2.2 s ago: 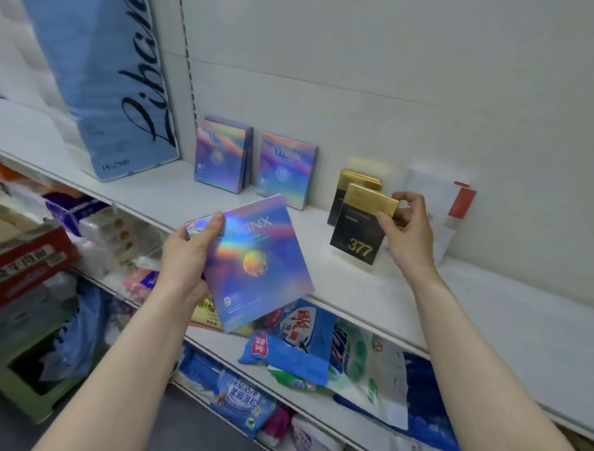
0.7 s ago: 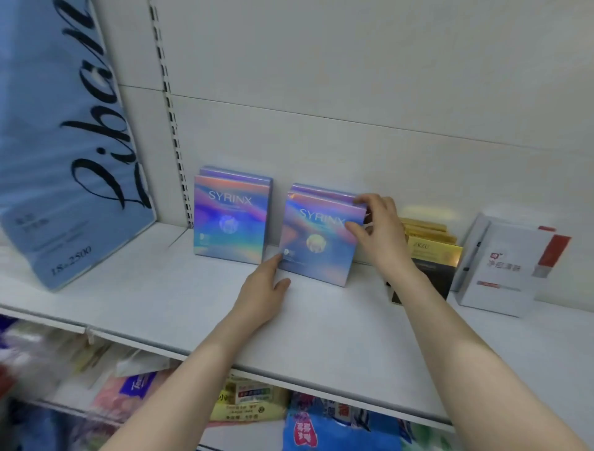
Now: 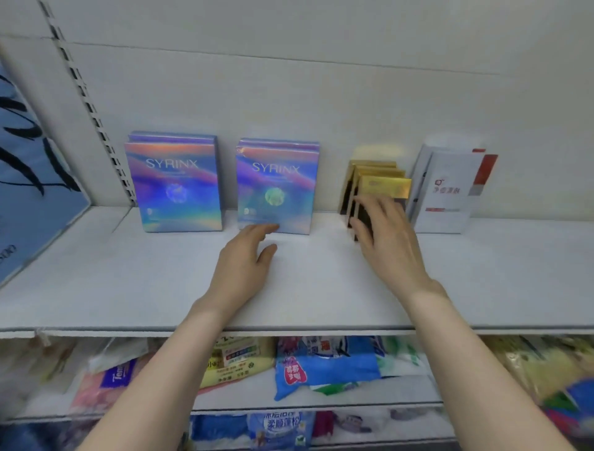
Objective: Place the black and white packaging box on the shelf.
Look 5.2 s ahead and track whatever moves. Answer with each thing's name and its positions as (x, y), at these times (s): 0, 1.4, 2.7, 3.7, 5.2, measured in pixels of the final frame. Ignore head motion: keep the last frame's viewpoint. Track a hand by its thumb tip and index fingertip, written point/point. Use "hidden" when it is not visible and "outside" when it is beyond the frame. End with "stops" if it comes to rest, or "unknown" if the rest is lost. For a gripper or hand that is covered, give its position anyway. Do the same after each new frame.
black and gold 377 box: hidden outside outside outside (462, 300)
white box with red corner: hidden outside outside outside (459, 204)
left hand: (271, 245)/(276, 225) outside outside outside (476, 328)/(450, 299)
right hand: (356, 220)/(359, 199) outside outside outside (494, 208)/(492, 195)

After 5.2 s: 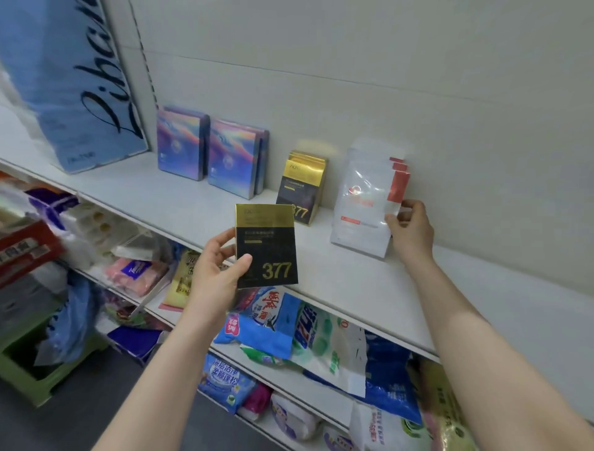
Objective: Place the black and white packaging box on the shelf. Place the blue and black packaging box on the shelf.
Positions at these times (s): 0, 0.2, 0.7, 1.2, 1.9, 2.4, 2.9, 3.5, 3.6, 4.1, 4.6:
black and gold 377 box: (266, 245) (270, 238) (285, 227) (292, 203) (297, 193) stops
left hand: (246, 255)/(237, 228) (251, 246)/(245, 220) (256, 238)/(255, 213) (258, 234)/(266, 215) (276, 236)/(289, 227) (436, 389)/(458, 379) outside outside outside outside outside
right hand: (390, 214)/(400, 204) (389, 211)/(409, 201) (301, 207)/(302, 196) (305, 197)/(313, 175) (342, 244)/(354, 225) outside unknown

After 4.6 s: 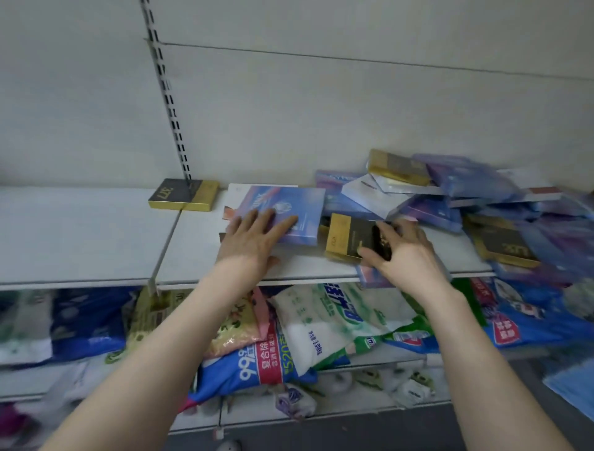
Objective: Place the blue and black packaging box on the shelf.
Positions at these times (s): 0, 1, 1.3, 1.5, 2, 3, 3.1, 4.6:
iridescent blue SYRINX box: (281, 214) (266, 220) (182, 284) (110, 342) outside outside outside outside
black and gold 377 box: (357, 239) (354, 236) (293, 261) (230, 289) outside outside outside outside
left hand: (279, 253)/(291, 211) (237, 232)/(217, 216) (120, 280)/(118, 283) (37, 337)/(41, 334) outside outside outside outside
right hand: (362, 248)/(380, 224) (366, 236)/(373, 233) (308, 254)/(309, 257) (242, 284)/(245, 279) outside outside outside outside

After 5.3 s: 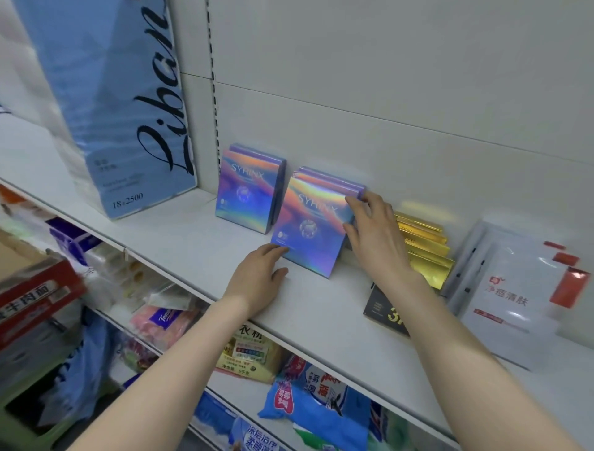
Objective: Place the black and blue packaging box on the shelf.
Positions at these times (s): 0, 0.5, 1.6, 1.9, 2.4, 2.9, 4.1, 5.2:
left hand: (284, 266)/(287, 244) (338, 354)/(349, 335) outside outside outside unknown
right hand: (349, 225)/(353, 202) (455, 400)/(454, 372) unknown

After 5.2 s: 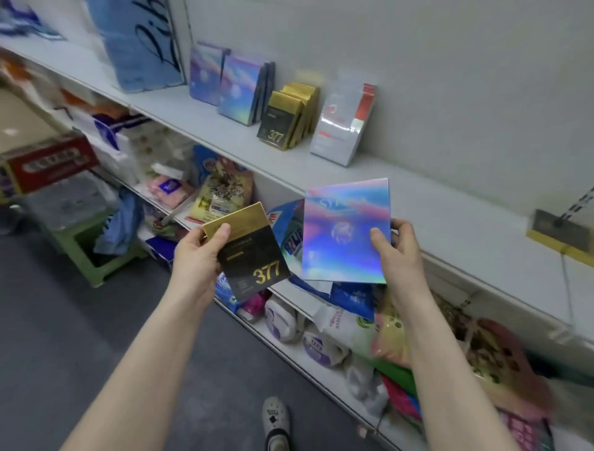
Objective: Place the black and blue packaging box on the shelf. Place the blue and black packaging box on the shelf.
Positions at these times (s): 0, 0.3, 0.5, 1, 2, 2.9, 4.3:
black and gold 377 box: (246, 251) (193, 188) (173, 163) (114, 116) (140, 86) (237, 99) (237, 100)
iridescent blue SYRINX box: (346, 232) (276, 169) (247, 143) (198, 95) (205, 81) stops
left hand: (226, 226)/(228, 222) (172, 169)/(174, 166) (151, 144)/(153, 143) (97, 98)/(103, 100) (130, 72)/(134, 74) (224, 89)/(232, 75) (215, 149)/(225, 142)
right hand: (372, 229)/(377, 224) (294, 157)/(298, 152) (261, 128)/(265, 125) (200, 83)/(205, 77) (201, 79)/(218, 51) (255, 86)/(254, 77) (248, 190)/(261, 187)

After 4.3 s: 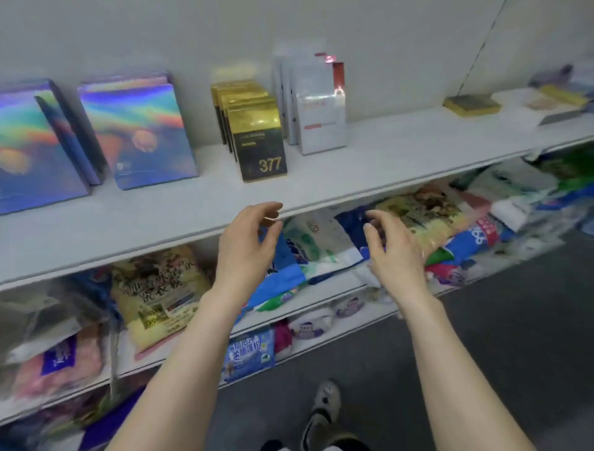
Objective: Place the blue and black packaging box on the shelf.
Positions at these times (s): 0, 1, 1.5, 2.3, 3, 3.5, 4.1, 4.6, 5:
iridescent blue SYRINX box: hidden outside outside outside outside outside (589, 213) (535, 269) (426, 225)
black and gold 377 box: hidden hidden outside outside outside outside outside (585, 200) (475, 142)
left hand: (279, 222)/(280, 205) outside outside outside outside outside outside/(584, 202) (552, 275)/(535, 270) (438, 230)/(425, 222)
right hand: (370, 227)/(367, 215) outside outside outside outside outside outside (564, 197)/(549, 197) (467, 142)/(460, 134)

